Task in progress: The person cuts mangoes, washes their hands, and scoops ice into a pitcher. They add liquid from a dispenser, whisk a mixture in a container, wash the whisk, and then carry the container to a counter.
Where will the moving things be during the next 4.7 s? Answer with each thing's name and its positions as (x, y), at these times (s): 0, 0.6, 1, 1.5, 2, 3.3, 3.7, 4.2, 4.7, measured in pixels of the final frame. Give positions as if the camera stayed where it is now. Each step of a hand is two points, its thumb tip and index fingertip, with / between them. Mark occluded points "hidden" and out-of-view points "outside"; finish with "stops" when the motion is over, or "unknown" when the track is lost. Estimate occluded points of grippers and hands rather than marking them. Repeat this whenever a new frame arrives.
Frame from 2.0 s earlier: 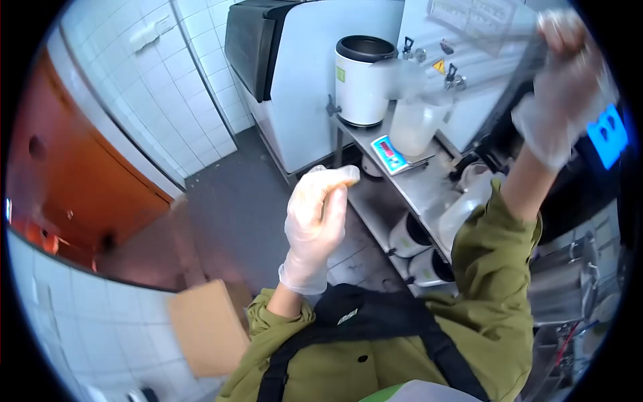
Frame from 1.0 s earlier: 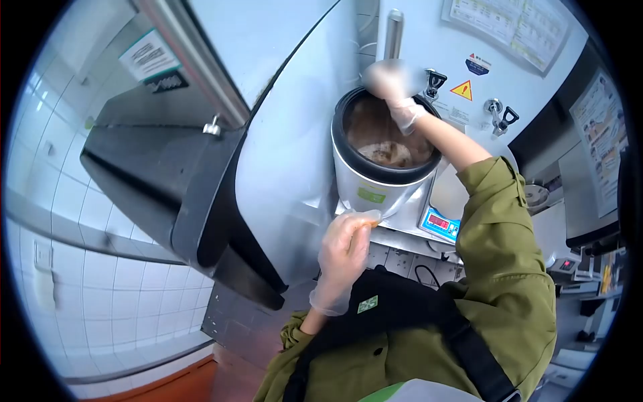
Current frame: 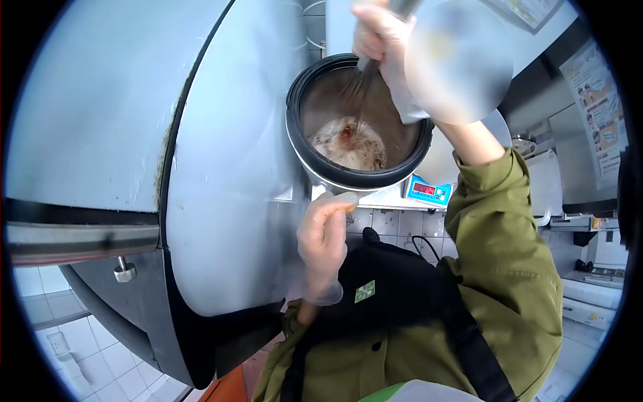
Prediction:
large steel wire whisk: (362, 78) (381, 90) (389, 101) (389, 93) (433, 159) (555, 321) (571, 326) (609, 261) (597, 188)
left hand: (339, 209)/(348, 202) (347, 198)/(356, 190) (346, 201)/(357, 191) (362, 208)/(373, 199) (371, 259)/(383, 255) (515, 318)/(516, 317) (553, 298)/(554, 300) (593, 252)/(597, 248) (596, 192)/(596, 191)
right hand: (355, 6)/(374, 27) (395, 14)/(407, 35) (381, 12)/(405, 34) (405, 28)/(417, 51) (473, 82)/(474, 117) (571, 337)/(565, 339) (569, 356)/(565, 354) (611, 273)/(608, 274) (597, 180)/(597, 176)

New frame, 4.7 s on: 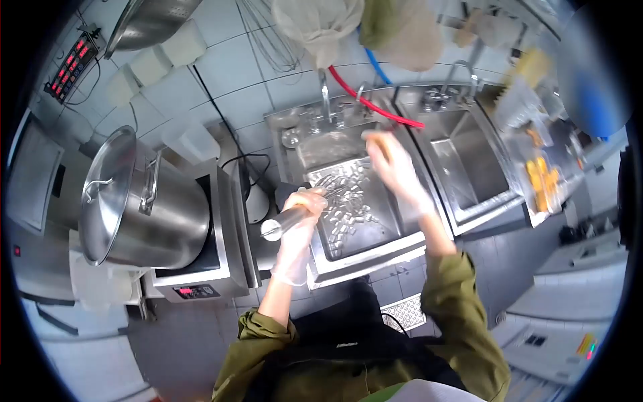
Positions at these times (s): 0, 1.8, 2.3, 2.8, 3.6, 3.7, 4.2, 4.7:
large steel wire whisk: (320, 197) (313, 157) (353, 160) outside (298, 0) (297, 4) (280, 9) (280, 9)
left hand: (326, 212)/(316, 213) (314, 148)/(314, 157) (370, 135)/(365, 119) (296, 74)/(295, 64) (258, 157)/(266, 152) (260, 174)/(266, 169) (199, 354)/(203, 344) (134, 391)/(137, 388)
right hand: (367, 153)/(366, 140) (345, 113)/(344, 111) (365, 161)/(345, 138) outside outside outside (273, 43)/(278, 30) (174, 352)/(177, 345)

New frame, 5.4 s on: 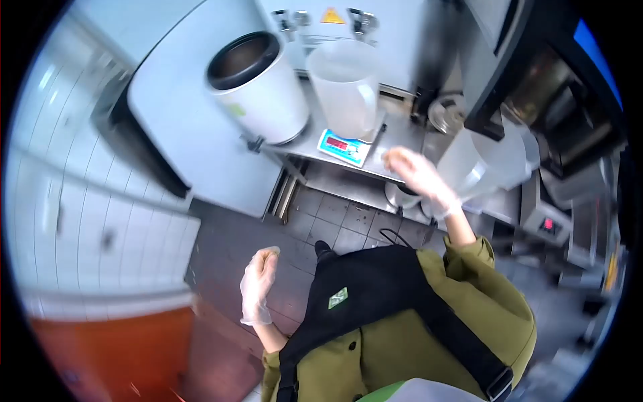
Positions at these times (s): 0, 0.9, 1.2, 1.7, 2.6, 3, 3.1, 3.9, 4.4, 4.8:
white insulated drink container with spigot: (259, 88) (259, 88) (259, 88) (259, 88) (259, 88) (259, 88) (259, 88) (239, 73) (213, 61) (209, 73)
round black container lid: (424, 100) (412, 92) (368, 46) (201, 36) (217, 55) (215, 58) (214, 58) (219, 59) (213, 55) (211, 61)
left hand: (274, 256)/(274, 251) (252, 121)/(258, 119) (248, 92)/(254, 90) (215, 95)/(222, 93) (203, 114)/(209, 112) (204, 111)/(209, 110) (201, 106)/(203, 100) (205, 80)/(200, 73) (213, 80)/(206, 68) (220, 117)/(218, 110)
right hand: (392, 168)/(388, 165) (412, 73)/(422, 75) (374, 27)/(389, 12) (224, 43)/(201, 43) (236, 44)/(218, 50) (236, 48)/(217, 54) (235, 48)/(217, 54) (224, 57)/(227, 49) (244, 36)/(267, 28) (205, 43)/(214, 40)

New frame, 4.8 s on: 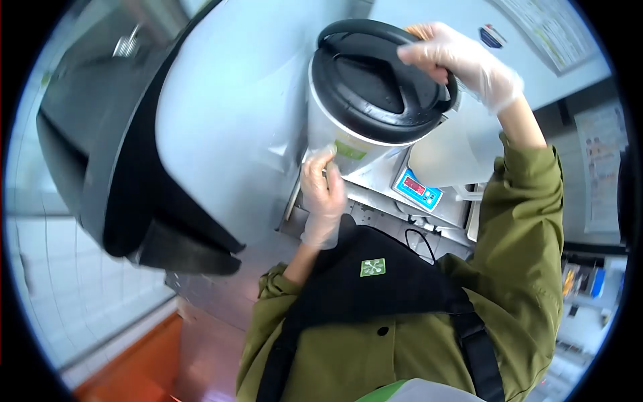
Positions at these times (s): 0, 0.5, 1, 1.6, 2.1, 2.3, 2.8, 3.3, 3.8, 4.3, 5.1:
white insulated drink container with spigot: (370, 106) (361, 244) (292, 391) outside outside outside outside outside outside outside outside
round black container lid: (378, 82) (373, 229) (284, 390) outside outside outside outside outside outside outside outside
left hand: (338, 169)/(338, 159) (358, 279)/(351, 266) (290, 389)/(270, 399) outside outside/(187, 401) outside outside outside outside outside outside
right hand: (404, 52)/(422, 60) (408, 307)/(416, 279) outside outside outside outside outside unknown

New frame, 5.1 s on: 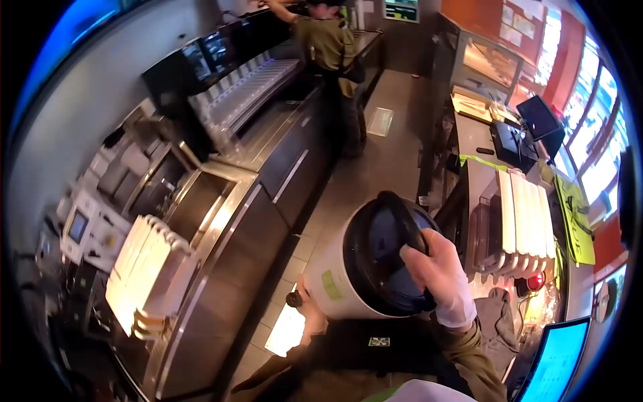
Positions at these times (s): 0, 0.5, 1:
white insulated drink container with spigot: (370, 261) (434, 209) (485, 378)
round black container lid: (392, 255) (437, 209) (484, 381)
left hand: (310, 283)/(311, 278) (381, 200)/(380, 200) (445, 310)/(442, 311)
right hand: (408, 249)/(410, 253) (468, 185)/(463, 192) (536, 387)/(536, 387)

